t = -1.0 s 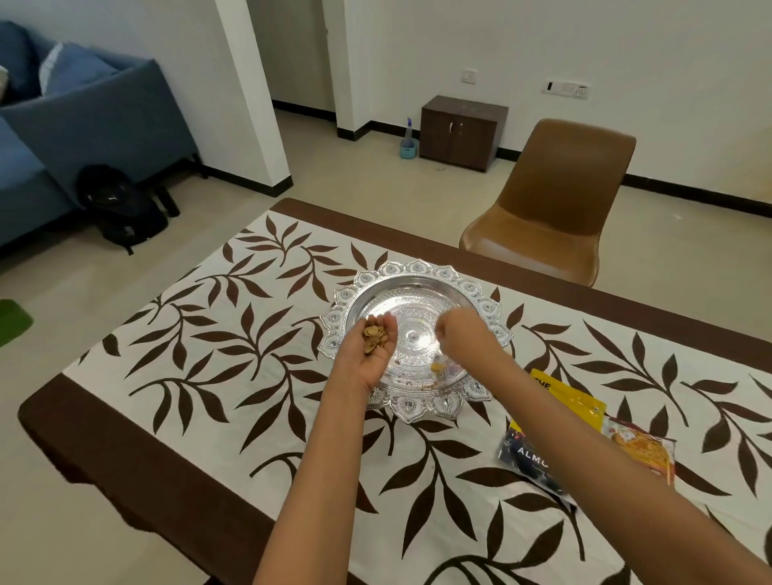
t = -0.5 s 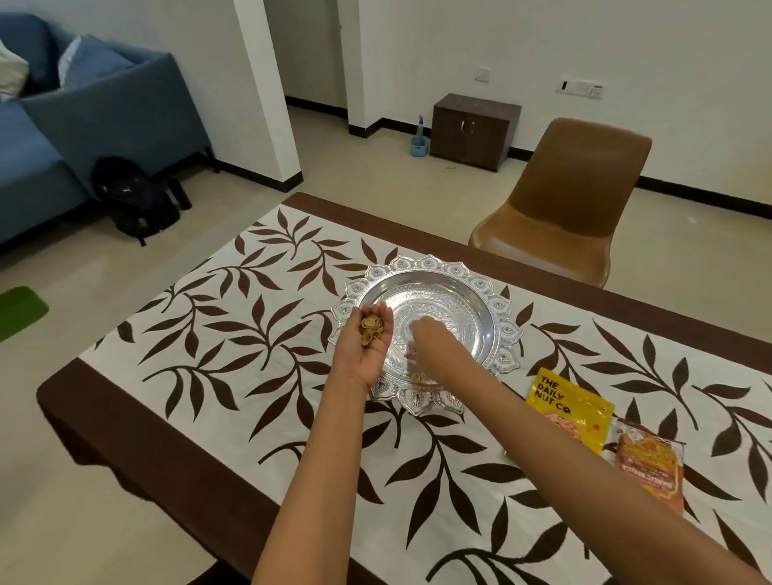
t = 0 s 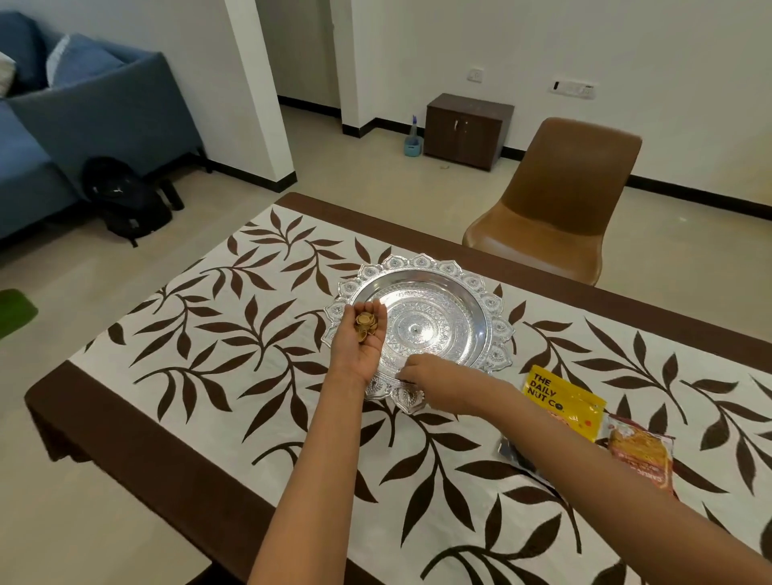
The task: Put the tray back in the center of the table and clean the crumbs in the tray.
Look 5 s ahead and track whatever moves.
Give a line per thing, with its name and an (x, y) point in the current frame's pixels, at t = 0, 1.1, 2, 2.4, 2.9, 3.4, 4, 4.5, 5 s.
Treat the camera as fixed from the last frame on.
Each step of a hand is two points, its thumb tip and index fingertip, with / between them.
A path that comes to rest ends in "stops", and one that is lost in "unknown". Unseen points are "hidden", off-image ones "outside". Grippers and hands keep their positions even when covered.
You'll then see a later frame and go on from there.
handful of nut crumbs: (364, 324) (369, 326) outside outside outside hidden hidden hidden hidden
left hand: (352, 302)/(367, 304) (358, 305)/(372, 307) outside outside outside outside unknown
right hand: (421, 385)/(400, 376) (452, 357)/(441, 358) outside unknown

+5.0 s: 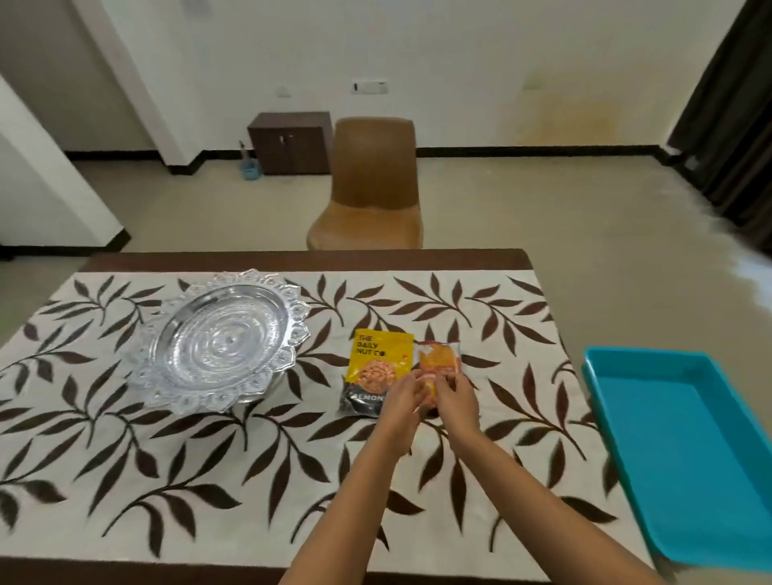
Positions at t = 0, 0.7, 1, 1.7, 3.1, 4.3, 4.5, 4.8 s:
yellow and black almond packet: (376, 372) (379, 373) (375, 363) (203, 321) (197, 335) stops
small orange snack packet: (438, 368) (438, 368) (438, 368) (438, 368) (408, 317) (238, 324) stops
left hand: (417, 376)/(426, 371) (355, 379)/(346, 380) (347, 377)/(342, 379) (185, 339)/(184, 346) (394, 329)/(391, 324) (156, 391)/(145, 393) (150, 387)/(141, 387) (141, 380)/(132, 378)
right hand: (440, 377)/(434, 376) (393, 379)/(405, 373) (393, 364)/(395, 367) (233, 329)/(232, 311) (412, 316)/(415, 295) (245, 315)/(253, 288) (278, 318)/(290, 294) (273, 328)/(292, 303)

